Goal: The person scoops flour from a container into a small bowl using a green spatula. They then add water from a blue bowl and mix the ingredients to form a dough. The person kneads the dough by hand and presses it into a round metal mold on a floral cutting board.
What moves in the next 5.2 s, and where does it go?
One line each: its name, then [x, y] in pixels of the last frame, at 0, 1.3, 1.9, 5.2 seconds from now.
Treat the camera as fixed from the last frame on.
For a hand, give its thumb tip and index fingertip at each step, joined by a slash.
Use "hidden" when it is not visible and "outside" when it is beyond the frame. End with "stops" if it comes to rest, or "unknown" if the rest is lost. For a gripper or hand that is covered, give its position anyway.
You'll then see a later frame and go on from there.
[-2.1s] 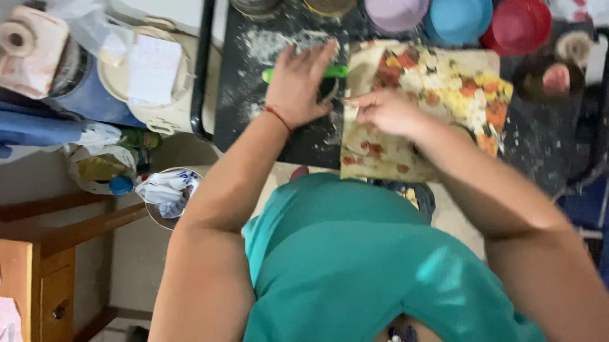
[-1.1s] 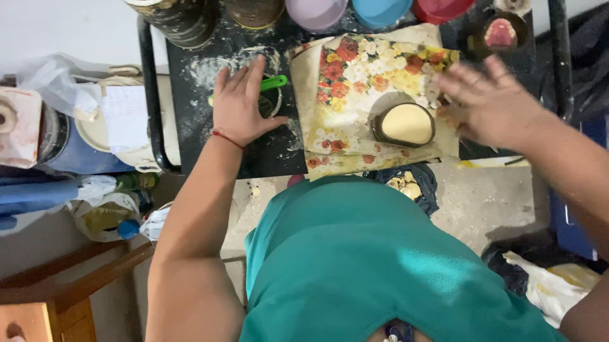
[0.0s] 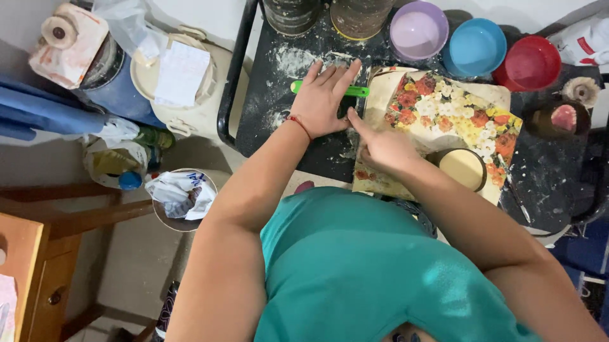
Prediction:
metal mold with cream filling: [459, 170] [459, 170] [463, 165] outside
left hand: [351, 116]/[358, 63] [358, 136]/[363, 65] [368, 187]/[371, 139] unknown
right hand: [371, 145]/[349, 110] [426, 128]/[403, 96] [449, 192]/[462, 138] outside

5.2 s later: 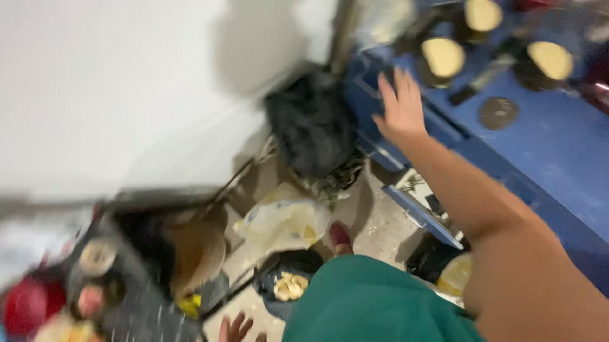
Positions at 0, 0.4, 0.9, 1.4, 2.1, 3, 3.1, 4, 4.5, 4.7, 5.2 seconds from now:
metal mold with pink dental cast: [93, 300] [93, 300] [93, 300] [84, 279] outside stops
right hand: [376, 115]/[385, 78] [334, 221]/[339, 215] [121, 324]/[97, 314] [111, 292]/[61, 277] outside outside outside outside outside outside outside

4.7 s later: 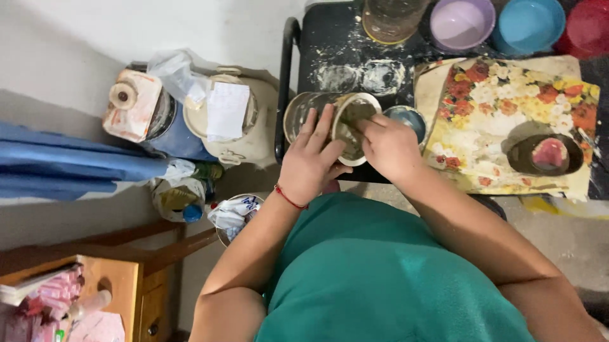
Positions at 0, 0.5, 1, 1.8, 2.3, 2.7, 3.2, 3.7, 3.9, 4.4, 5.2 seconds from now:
green spatula: [354, 123] [359, 140] [415, 129] [355, 119] [354, 146] [385, 136] [411, 132] [354, 122] [357, 143] [370, 142] [423, 129]
left hand: [354, 167]/[342, 144] [358, 165]/[345, 146] [355, 160]/[344, 136] [359, 166]/[347, 146] [363, 168]/[350, 152] [363, 164]/[348, 146] [351, 157]/[336, 138] [361, 167]/[347, 153] [365, 170]/[351, 156] [365, 164]/[351, 150] [353, 158]/[335, 141]
right hand: [361, 135]/[364, 135] [374, 137]/[373, 132] [445, 133]/[441, 127] [370, 132]/[367, 129] [370, 142]/[367, 138] [412, 136]/[407, 129] [439, 159]/[434, 150] [365, 129]/[360, 128] [362, 146]/[364, 148] [389, 143]/[385, 136] [446, 156]/[439, 144]

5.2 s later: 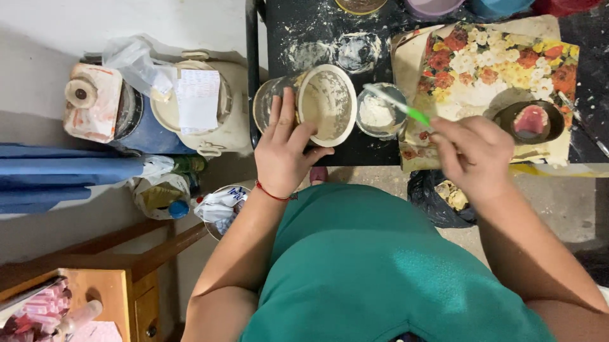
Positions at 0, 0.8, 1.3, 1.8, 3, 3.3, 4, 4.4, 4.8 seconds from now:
green spatula: [404, 108] [340, 135] [408, 111] [398, 114] [395, 114] [403, 117] [415, 112] [338, 127] [340, 135]
tall flour container with cream rim: [308, 105] [316, 117] [312, 106] [308, 109] [312, 110] [307, 103] [309, 111] [315, 118] [314, 116]
left hand: [333, 145]/[313, 129] [347, 155]/[334, 144] [341, 147]/[316, 130] [333, 148]/[310, 134] [340, 149]/[318, 135] [333, 144]/[307, 129] [336, 149]/[315, 137] [346, 159]/[330, 146] [345, 156]/[330, 145]
right hand: [430, 135]/[422, 123] [356, 133]/[351, 125] [438, 119]/[431, 111] [423, 138]/[416, 127] [427, 122]/[421, 113] [426, 129]/[419, 118] [439, 116]/[432, 109] [347, 140]/[345, 134] [356, 134]/[351, 128]

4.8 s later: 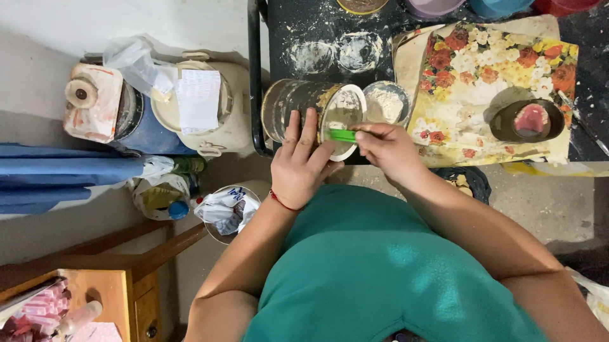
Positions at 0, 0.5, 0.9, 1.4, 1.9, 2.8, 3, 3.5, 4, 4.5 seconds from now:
green spatula: [341, 135] [417, 105] [408, 113] [411, 123] [401, 135] stops
tall flour container with cream rim: [316, 116] [309, 103] [307, 105] [301, 99] outside outside stops
blue plastic bowl: [501, 7] [501, 7] [501, 7] [501, 7] [501, 7] [470, 70] [445, 87] [434, 90] [436, 88] [440, 86]
left hand: [347, 156]/[332, 145] [337, 143]/[310, 130] [332, 143]/[307, 129] [312, 138]/[291, 124] outside [359, 110]/[357, 91] [354, 121]/[348, 101] [353, 143]/[350, 117] stops
right hand: [357, 134]/[352, 127] [447, 114]/[442, 104] [424, 128]/[422, 120] [427, 98]/[421, 106] [494, 27]/outside [461, 109]/[480, 98] [443, 124]/[460, 112] [437, 124]/[450, 116] [440, 126]/[453, 117] [440, 124]/[456, 112]

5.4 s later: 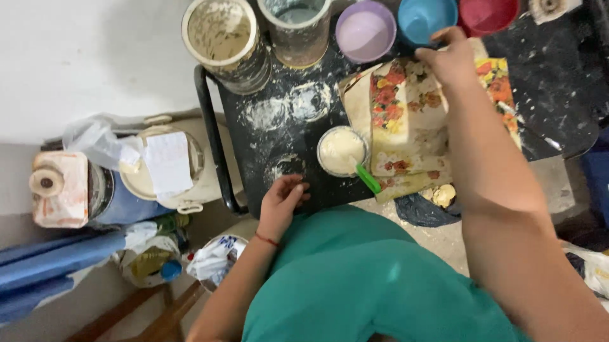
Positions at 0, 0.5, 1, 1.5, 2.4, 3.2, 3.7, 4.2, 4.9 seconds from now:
green spatula: [365, 177] [373, 166] [365, 171] [363, 154] [370, 150] [360, 138] [363, 135] [367, 135] [361, 164]
blue plastic bowl: [427, 19] [421, 42] stops
left hand: [300, 188]/[302, 180] [351, 187]/[321, 128] [350, 181]/[328, 129] [349, 180]/[326, 130] [347, 180]/[328, 132] stops
right hand: [417, 52]/[433, 43] [360, 170]/[357, 159] [352, 178]/[345, 167] [347, 165]/[345, 157] [353, 157]/[348, 151] [344, 147]/[340, 143] [348, 146]/[342, 141] [347, 151]/[346, 145] [345, 170]/[344, 165]

